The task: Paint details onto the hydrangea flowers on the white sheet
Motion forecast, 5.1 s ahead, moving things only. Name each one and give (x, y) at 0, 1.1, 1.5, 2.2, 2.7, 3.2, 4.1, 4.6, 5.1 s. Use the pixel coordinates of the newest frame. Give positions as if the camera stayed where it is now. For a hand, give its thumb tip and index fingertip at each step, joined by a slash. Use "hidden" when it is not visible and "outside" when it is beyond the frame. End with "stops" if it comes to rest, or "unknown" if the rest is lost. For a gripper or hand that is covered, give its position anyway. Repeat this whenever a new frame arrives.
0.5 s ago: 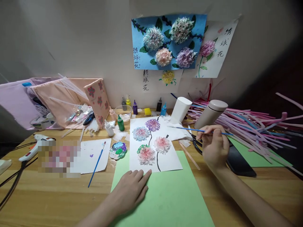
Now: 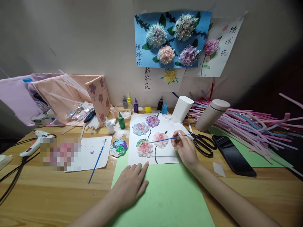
thin blue paintbrush: (168, 139) (158, 153) (156, 153) (157, 154) (157, 154) (157, 155) (159, 159) (160, 158) (162, 162)
left hand: (146, 180)/(149, 163) (132, 161)/(134, 168) (132, 160)/(133, 169) (131, 161)/(131, 171) (131, 160)/(132, 170) (131, 160)/(132, 170) (131, 161)/(131, 171) (131, 161)/(130, 171) (131, 161)/(128, 173)
right hand: (179, 132)/(174, 136) (163, 157)/(157, 156) (161, 157)/(155, 155) (163, 157)/(157, 156) (161, 157)/(155, 156) (161, 159)/(155, 157) (162, 162)/(156, 162) (163, 162)/(157, 163) (166, 165)/(159, 167)

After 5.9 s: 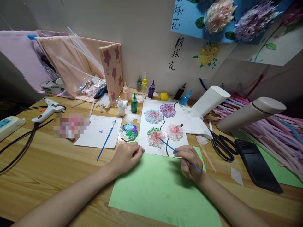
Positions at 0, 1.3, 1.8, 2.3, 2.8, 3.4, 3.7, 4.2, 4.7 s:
thin blue paintbrush: (179, 153) (167, 136) (181, 138) (179, 137) (183, 141) (180, 147) (179, 147) (148, 138) (165, 135)
left hand: (141, 148)/(137, 158) (141, 148)/(137, 158) (141, 148)/(137, 157) (142, 147)/(141, 155) (142, 147)/(141, 156) (142, 147)/(143, 154) (142, 148)/(142, 155) (142, 148)/(140, 156) (142, 149)/(139, 158)
right hand: (183, 157)/(176, 156) (178, 140)/(167, 138) (191, 137)/(183, 139) (191, 136)/(184, 137) (191, 143)/(184, 142) (186, 151)/(179, 148) (186, 152)/(179, 149) (153, 143)/(146, 141) (174, 135)/(166, 137)

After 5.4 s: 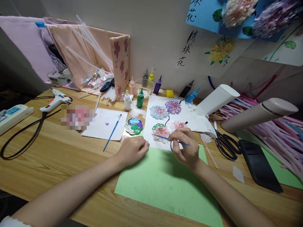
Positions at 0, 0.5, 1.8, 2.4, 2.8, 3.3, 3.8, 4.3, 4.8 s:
thin blue paintbrush: (171, 139) (175, 135) (170, 138) (169, 140) (169, 139) (152, 132) (169, 133) stops
right hand: (174, 141)/(169, 143) (180, 134)/(174, 137) (173, 138)/(168, 140) (171, 141)/(166, 143) (172, 140)/(167, 142) (154, 133)/(148, 133) (172, 131)/(168, 136) stops

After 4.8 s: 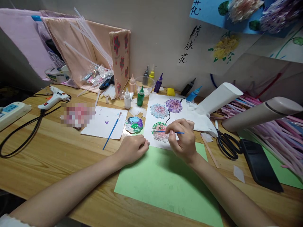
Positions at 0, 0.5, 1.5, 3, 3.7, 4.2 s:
thin blue paintbrush: (169, 132) (169, 131) (168, 132) (154, 130) (186, 143) (186, 144)
right hand: (171, 130)/(167, 136) (171, 130)/(168, 135) (170, 132)/(167, 136) (156, 132)/(149, 132) (193, 144)/(189, 146) (191, 146)/(187, 147)

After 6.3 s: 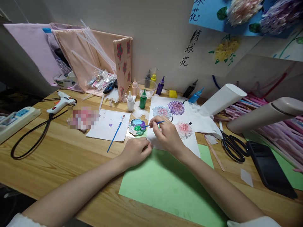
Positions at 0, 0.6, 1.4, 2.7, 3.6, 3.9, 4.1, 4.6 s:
thin blue paintbrush: (153, 124) (168, 128) (167, 128) (168, 128) (167, 129) (169, 128) (160, 125) (159, 126)
right hand: (153, 122)/(150, 128) (168, 124)/(166, 131) (167, 125)/(166, 132) (168, 125)/(166, 131) (167, 127)/(166, 133) (168, 126)/(166, 132) (163, 126)/(157, 128) (161, 125)/(156, 128)

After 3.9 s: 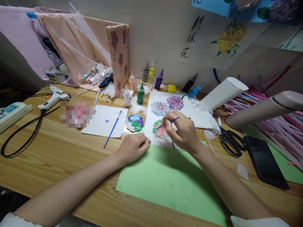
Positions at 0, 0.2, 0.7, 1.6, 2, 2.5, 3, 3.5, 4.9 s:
thin blue paintbrush: (167, 124) (158, 121) (156, 122) (181, 131) (178, 133) (177, 132) (180, 130) (185, 128) (185, 124)
right hand: (166, 121)/(164, 128) (160, 121)/(154, 124) (159, 120)/(154, 123) (185, 129)/(180, 135) (182, 132)/(177, 137) (181, 130)/(175, 134) (182, 129)/(176, 133) (188, 126)/(181, 131) (192, 115)/(185, 123)

